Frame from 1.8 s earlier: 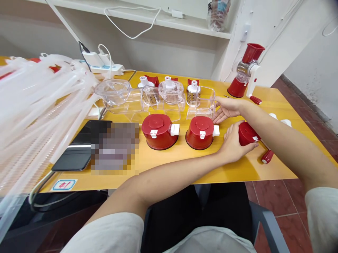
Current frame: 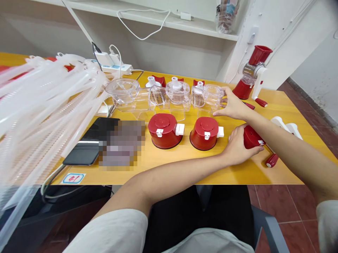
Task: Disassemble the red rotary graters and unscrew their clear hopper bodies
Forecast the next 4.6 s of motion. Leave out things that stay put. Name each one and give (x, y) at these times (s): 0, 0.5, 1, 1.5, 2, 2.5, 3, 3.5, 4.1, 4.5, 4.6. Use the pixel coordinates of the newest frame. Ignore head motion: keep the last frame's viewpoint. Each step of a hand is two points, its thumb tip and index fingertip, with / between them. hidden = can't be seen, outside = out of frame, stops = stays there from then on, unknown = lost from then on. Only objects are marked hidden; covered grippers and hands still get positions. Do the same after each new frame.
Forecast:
red suction base: (253, 137) (254, 137) (242, 138) (239, 135) stops
red-handled screwdriver: (247, 105) (247, 105) (247, 105) (247, 105) (247, 105) (247, 105) (247, 105) (243, 101) (247, 91) (219, 152) (217, 152)
white crank with red grip: (273, 155) (273, 155) (273, 155) (273, 155) (273, 155) (281, 138) (290, 136) (288, 136) stops
left hand: (265, 149)/(252, 126) (263, 151)/(250, 123) (269, 218)/(270, 219) (260, 192)/(265, 197) (260, 190)/(264, 195) (259, 190)/(264, 195) (258, 189)/(263, 195) (258, 190)/(263, 195) (258, 196)/(259, 198) (268, 208)/(260, 204) (270, 213)/(253, 206)
right hand: (209, 115)/(215, 87) (255, 138)/(252, 115) (244, 144)/(244, 121) (259, 103)/(246, 105) (252, 116)/(247, 115) (262, 131)/(264, 123) (271, 123)/(274, 121) (234, 103)/(238, 100) (244, 95)/(244, 93) (230, 156)/(224, 158) (226, 156)/(221, 158)

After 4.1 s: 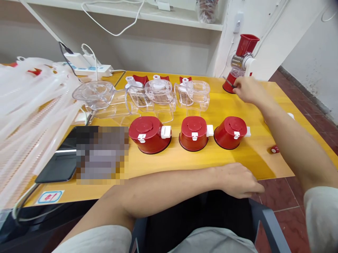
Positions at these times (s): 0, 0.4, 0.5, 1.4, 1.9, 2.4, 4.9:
red suction base: (149, 134) (149, 134) (149, 134) (149, 134) (149, 134) (149, 134) (115, 22)
red suction base: (194, 133) (194, 133) (194, 133) (194, 133) (194, 133) (194, 133) (194, 17)
red-handled screwdriver: (234, 86) (206, 154) (206, 154) (211, 156) (211, 156) (214, 169) outside
left hand: (252, 194)/(254, 195) (262, 205)/(255, 202) (265, 211)/(248, 205) (256, 207)/(255, 209) (196, 163)/(194, 123) (181, 147)/(178, 119) outside
right hand: (233, 89)/(233, 88) (220, 157)/(215, 159) (217, 156)/(212, 158) (225, 137)/(224, 126) (226, 141)/(227, 121) (218, 166)/(217, 172) (192, 45)/outside

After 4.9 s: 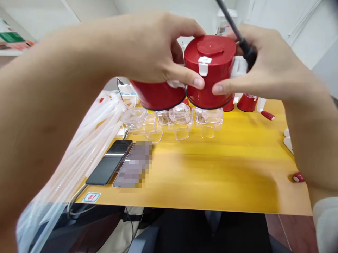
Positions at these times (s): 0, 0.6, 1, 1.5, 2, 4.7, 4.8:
red suction base: (158, 86) (177, 85) (180, 94) (183, 99) (183, 94) stops
red suction base: (210, 72) (206, 83) (204, 92) (204, 93) stops
red-handled screwdriver: (246, 48) (210, 78) (208, 85) (210, 79) (214, 72) (160, 163) (160, 163)
white crank with red grip: (261, 106) (261, 106) (261, 106) (261, 106) (261, 106) (272, 114) (273, 119)
red food pusher: (260, 70) (260, 70) (260, 70) (260, 70) (260, 70) (269, 79) (271, 82)
perforated steel grater drum: (251, 84) (251, 84) (251, 84) (251, 84) (251, 84) (259, 95) (261, 99)
clear plastic hopper body: (252, 86) (252, 86) (252, 86) (252, 86) (252, 86) (259, 97) (261, 101)
red suction base: (247, 103) (247, 103) (247, 103) (247, 103) (247, 103) (253, 115) (254, 118)
left hand: (207, 65)/(196, 44) (192, 82)/(188, 81) (191, 84)/(190, 87) (193, 89)/(194, 92) (192, 76)/(195, 76) outside outside
right hand: (208, 92)/(213, 57) (205, 90)/(209, 75) (201, 90)/(205, 89) unknown

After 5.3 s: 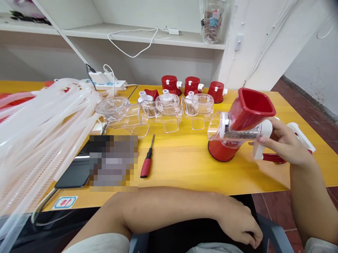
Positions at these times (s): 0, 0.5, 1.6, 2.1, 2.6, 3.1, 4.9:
white crank with red grip: (261, 143) (238, 138) stops
red food pusher: (250, 110) (218, 121) hidden (239, 113) (230, 109) (219, 105) hidden
perforated steel grater drum: (239, 129) (211, 137) stops
clear plastic hopper body: (235, 127) (211, 130) stops
red suction base: (223, 148) (209, 158) stops
left hand: (253, 250)/(250, 251) (248, 245)/(245, 247) (247, 244)/(245, 242) (246, 242)/(243, 241) (244, 239)/(241, 238) (243, 240)/(241, 239) (241, 242)/(240, 234)
right hand: (253, 138)/(250, 125) (237, 151)/(229, 120) unknown

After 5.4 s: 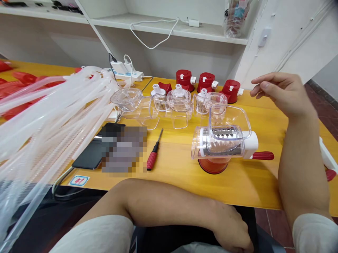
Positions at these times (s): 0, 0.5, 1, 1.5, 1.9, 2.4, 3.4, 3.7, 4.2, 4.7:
white crank with red grip: (251, 148) (250, 146) (250, 151) (252, 154) (256, 141) (250, 149) (292, 152) stops
perforated steel grater drum: (221, 141) (221, 141) (220, 139) (202, 140) (185, 138) (120, 181) (258, 231) (291, 185) (238, 118) (229, 106)
left hand: outside/(238, 252) outside (216, 156)/(208, 154) (215, 155)/(198, 144) (166, 136)/(174, 137) (106, 158)/(123, 155) (233, 226)/(236, 194) (282, 187)/(272, 170) (267, 212)/(269, 218) (211, 189)/(218, 191)
right hand: (258, 82)/(251, 84) (255, 142)/(246, 137) (259, 147)/(241, 155) (259, 155)/(246, 156) (264, 136)/(245, 140) (234, 144)/(236, 144) (288, 146)/(288, 135) (296, 220)/(278, 164) (234, 121)/(236, 111) (223, 108)/(228, 100)

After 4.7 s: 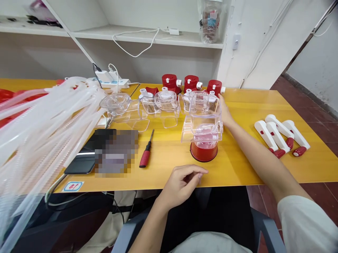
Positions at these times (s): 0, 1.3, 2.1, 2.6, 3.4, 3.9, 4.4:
clear plastic hopper body: (204, 120) (223, 117) (225, 116) (231, 113) hidden hidden (231, 110)
red suction base: (204, 150) (215, 145) (218, 140) (217, 146) stops
left hand: (200, 173)/(207, 175) (218, 155)/(217, 126) (228, 148)/(218, 128) (224, 156)/(222, 132) (224, 162)/(222, 127) (222, 162)/(222, 127) (222, 165)/(223, 128)
right hand: (207, 105)/(211, 98) (247, 116)/(223, 104) (223, 148)/(213, 108) (235, 145)/(219, 99) unknown

